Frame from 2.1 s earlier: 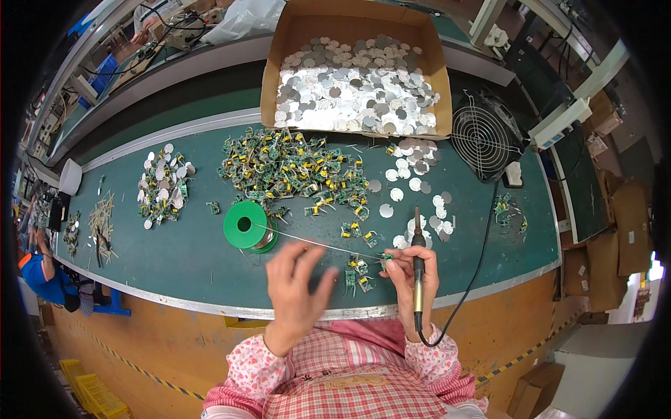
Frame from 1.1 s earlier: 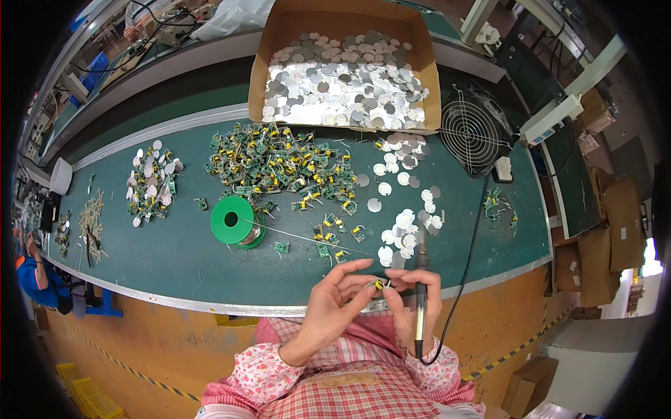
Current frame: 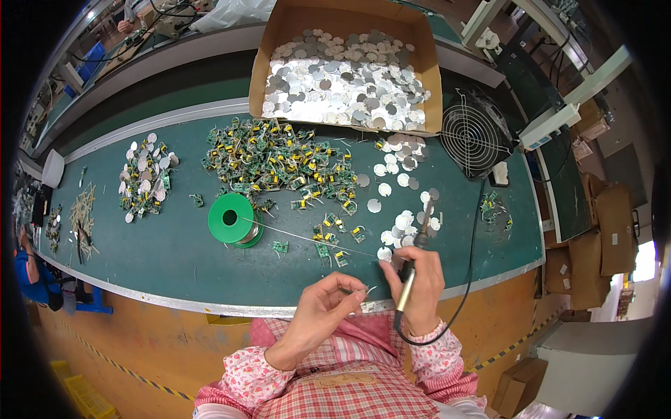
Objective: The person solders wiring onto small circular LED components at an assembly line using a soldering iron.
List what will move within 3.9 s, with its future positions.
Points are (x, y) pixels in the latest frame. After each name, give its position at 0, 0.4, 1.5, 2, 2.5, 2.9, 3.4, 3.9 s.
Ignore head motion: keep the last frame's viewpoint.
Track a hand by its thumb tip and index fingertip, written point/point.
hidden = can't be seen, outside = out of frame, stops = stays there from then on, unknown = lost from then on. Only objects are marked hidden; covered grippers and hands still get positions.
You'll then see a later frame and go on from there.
soldering iron: (411, 270) (413, 261) (414, 281) (442, 299) (428, 312) (420, 319) (419, 277) (418, 276)
small green circuit board with wires: (346, 290) (348, 291) (354, 292) (348, 272) (347, 269) (345, 271) (368, 286) (358, 285)
round white LED disc: (385, 253) (384, 261) (382, 285) (380, 261) (382, 259) (383, 261) (388, 274) (387, 276)
left hand: (362, 293)/(361, 286) (358, 284)/(355, 280) (369, 288)/(370, 280) (368, 263)/(371, 260) (369, 260)/(372, 258) (369, 263)/(371, 261) (378, 286)/(378, 282) (373, 288)/(371, 284)
right hand: (391, 261)/(405, 253) (382, 263)/(396, 253) (385, 288)/(396, 280) (429, 296)/(437, 279) (423, 304)/(423, 295) (416, 310)/(416, 301) (393, 274)/(404, 260) (391, 275)/(398, 263)

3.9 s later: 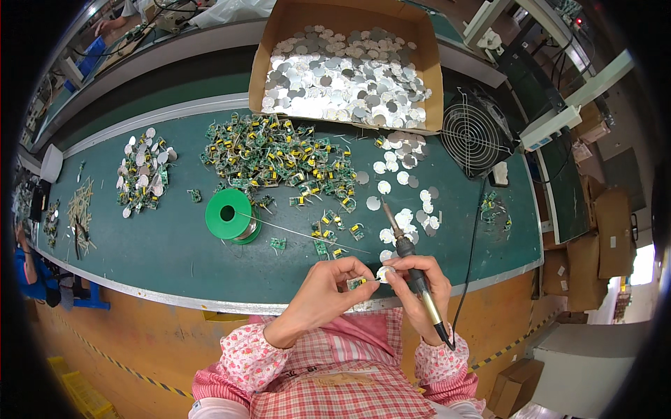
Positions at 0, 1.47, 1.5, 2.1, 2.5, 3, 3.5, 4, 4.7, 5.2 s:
soldering iron: (416, 274) (427, 313) (427, 313) (441, 300) (448, 289) (425, 293) (400, 294) (403, 296) (428, 287) (404, 271)
small green circuit board with wires: (355, 283) (347, 263) (347, 263) (346, 285) (147, 224) stops
round white LED disc: (385, 274) (375, 246) (375, 246) (375, 274) (150, 240) stops
small green circuit board with wires: (277, 243) (277, 243) (277, 243) (277, 243) (277, 243) (287, 255) (355, 291) (366, 293) (364, 288) (351, 295)
left hand: (371, 286)/(369, 283) (366, 256)/(366, 252) (367, 257)/(367, 253) (359, 284)/(360, 281) (164, 245)/(147, 234) (295, 259)/(286, 248) (351, 300)/(347, 278) (365, 300)/(358, 271) (366, 292)/(366, 281) (358, 293)/(357, 288)
right hand: (389, 273)/(397, 262) (414, 302)/(420, 292) (413, 302)/(419, 292) (438, 294)/(441, 282) (447, 278)/(445, 267) (411, 283)/(411, 270) (364, 294)/(380, 277) (375, 293)/(383, 285) (389, 290)/(405, 280) (390, 265)/(398, 253)

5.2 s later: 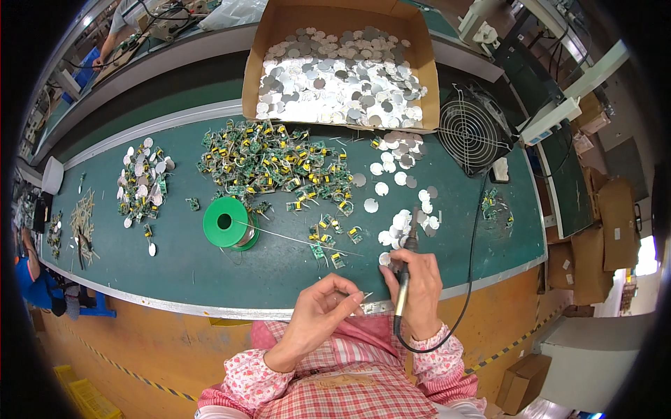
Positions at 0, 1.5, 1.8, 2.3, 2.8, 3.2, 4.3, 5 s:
soldering iron: (405, 272) (417, 285) (419, 286) (420, 278) (431, 312) (414, 319) (413, 278) (416, 278)
small green circuit board with wires: (351, 299) hidden hidden hidden (338, 270) (339, 269) (370, 291) (360, 291)
round white LED disc: (385, 259) (383, 283) (384, 283) (385, 278) (371, 259) (372, 257) (383, 272) (387, 282)
left hand: (358, 296)/(357, 291) (371, 285)/(372, 277) (372, 284)/(373, 277) (373, 279)/(373, 273) (361, 259)/(362, 257) (361, 258)/(362, 258) (375, 273)/(376, 270) (378, 289)/(372, 286)
right hand: (390, 266)/(398, 255) (385, 285)/(404, 274) (387, 284)/(402, 274) (389, 278)/(401, 266) (424, 306)/(427, 292) (405, 315)/(404, 302) (386, 271)/(402, 258) (394, 281)/(402, 270)

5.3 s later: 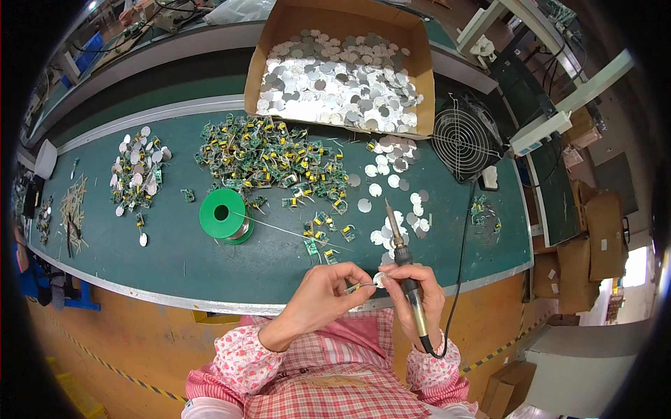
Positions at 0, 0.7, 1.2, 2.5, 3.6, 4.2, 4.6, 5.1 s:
soldering iron: (407, 274) (403, 276) (428, 305) (427, 302) (421, 288) (385, 300) (385, 299) (396, 287)
small green circuit board with wires: (353, 288) (352, 287) (331, 264) (331, 289) (145, 216) stops
round white LED disc: (381, 280) (377, 278) (356, 249) (360, 276) hidden hidden hidden hidden
small green circuit board with wires: (189, 195) (189, 195) (189, 195) (189, 195) (175, 212) (340, 291) (353, 286) (363, 285)
left hand: (371, 289)/(367, 286) (369, 287)/(364, 282) (352, 259)/(352, 256) (347, 284)/(347, 280) (184, 222)/(175, 209) (331, 299)/(339, 281) (349, 294)/(354, 277) (359, 294)/(356, 280)
right hand: (385, 279)/(393, 270) (383, 277)/(387, 266) (421, 299)/(424, 283) (440, 297)/(428, 280) (412, 277)/(408, 266) (353, 300)/(366, 289) (363, 297)/(371, 289) (373, 289)/(385, 280)

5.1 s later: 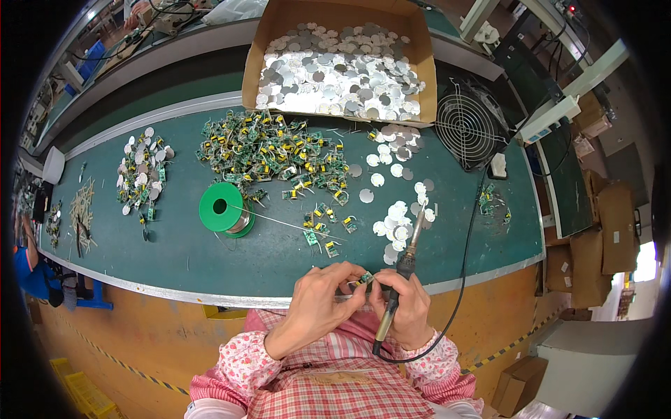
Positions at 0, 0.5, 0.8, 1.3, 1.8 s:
soldering iron: (398, 280) (402, 282) (406, 286) (410, 289) (412, 283)
left hand: (361, 287)/(358, 272) (362, 286)/(361, 274) (361, 281)/(368, 273) (360, 283)/(369, 274) (359, 287)/(370, 281)

